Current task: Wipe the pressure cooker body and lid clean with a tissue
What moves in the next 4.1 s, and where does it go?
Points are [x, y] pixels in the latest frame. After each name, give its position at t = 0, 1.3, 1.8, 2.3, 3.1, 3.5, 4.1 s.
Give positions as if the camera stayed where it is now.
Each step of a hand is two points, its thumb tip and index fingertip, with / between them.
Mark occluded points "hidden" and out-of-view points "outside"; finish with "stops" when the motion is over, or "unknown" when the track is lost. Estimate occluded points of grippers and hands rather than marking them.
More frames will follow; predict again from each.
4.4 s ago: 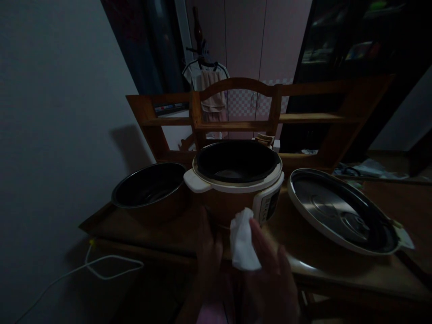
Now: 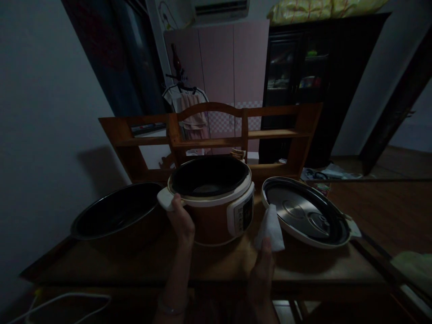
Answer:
white tissue: [271, 229] [249, 152] [258, 157] [268, 200] [233, 217] [232, 218] [229, 219]
gold and white pressure cooker body: [211, 200] [219, 201] [217, 193] [212, 192] stops
right hand: [265, 244]/[256, 231] [246, 145]/[242, 148] [259, 148]/[253, 152] [269, 202]/[273, 190] [220, 223]/[240, 211] unknown

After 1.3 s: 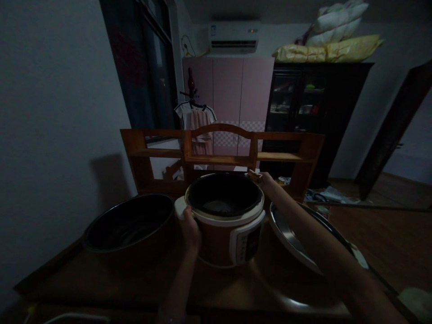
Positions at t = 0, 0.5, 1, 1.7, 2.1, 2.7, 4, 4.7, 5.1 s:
white tissue: [257, 173] [266, 178] [281, 225] [244, 239] [243, 239] [241, 241] [252, 238] [262, 274] [270, 280]
right hand: [255, 166]/[251, 169] [267, 170]/[261, 173] [283, 228]/[284, 214] [232, 245]/[251, 233] unknown

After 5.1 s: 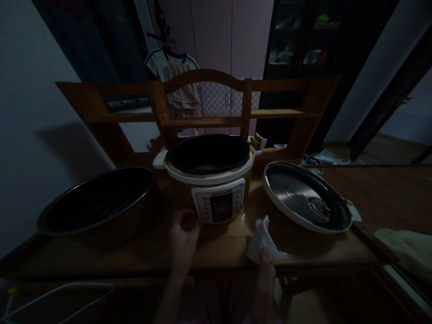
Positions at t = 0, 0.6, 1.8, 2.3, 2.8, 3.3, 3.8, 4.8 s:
white tissue: [262, 240] [254, 227] [215, 205] [229, 210] [214, 212] [229, 203] [221, 220] [227, 255]
left hand: [204, 214]/[194, 216] [201, 215]/[194, 217] [189, 219]/[195, 230] stops
right hand: [265, 246]/[263, 229] [243, 239]/[256, 214] [219, 220]/[203, 203] [237, 222]/[221, 211] [216, 228]/[201, 214] [227, 220]/[217, 203] [224, 240]/[208, 227] [253, 233]/[221, 225]

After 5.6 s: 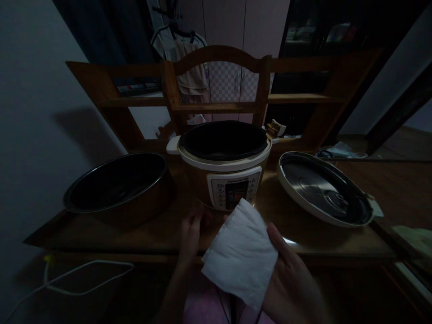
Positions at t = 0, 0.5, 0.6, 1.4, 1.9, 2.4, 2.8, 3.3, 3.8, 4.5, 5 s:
white tissue: [241, 254] [296, 196] [258, 180] [232, 184] [217, 186] [230, 213] [260, 208] [261, 178] [241, 201] [275, 190] [238, 205]
right hand: [268, 227]/[232, 238] [273, 201]/[259, 179] [249, 190]/[251, 171] unknown

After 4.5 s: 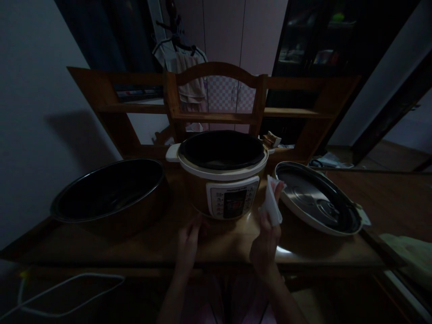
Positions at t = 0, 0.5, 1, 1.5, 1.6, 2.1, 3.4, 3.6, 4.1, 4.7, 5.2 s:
white tissue: [273, 200] [237, 214] [266, 198] [232, 217] [245, 222] [279, 211] [264, 197] [266, 195] [273, 203] [293, 217] [232, 205]
right hand: [261, 214]/[273, 190] [229, 232]/[233, 208] [257, 209]/[265, 185] [230, 238]/[232, 212] [245, 238]/[245, 213] [280, 195]/[277, 192] [257, 196]/[257, 190] [259, 193]/[260, 188] [275, 192]/[272, 191] [287, 219]/[290, 211] [226, 224]/[223, 201]

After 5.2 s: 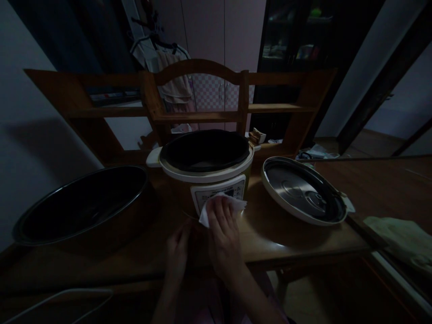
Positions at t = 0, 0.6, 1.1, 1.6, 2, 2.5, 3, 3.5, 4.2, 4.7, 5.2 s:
white tissue: [220, 206] [226, 205] [221, 209] [221, 216] [230, 211] [240, 213] [224, 227] [194, 233] [238, 217] [225, 219] [212, 225]
right hand: [215, 226]/[210, 203] [226, 226]/[219, 202] [220, 228]/[208, 207] [225, 234]/[208, 217] [238, 233]/[225, 210] [244, 232]/[242, 210] [225, 243]/[234, 223] [190, 256]/[196, 230] [235, 232]/[240, 215] [216, 240]/[221, 220] [205, 248]/[210, 224]

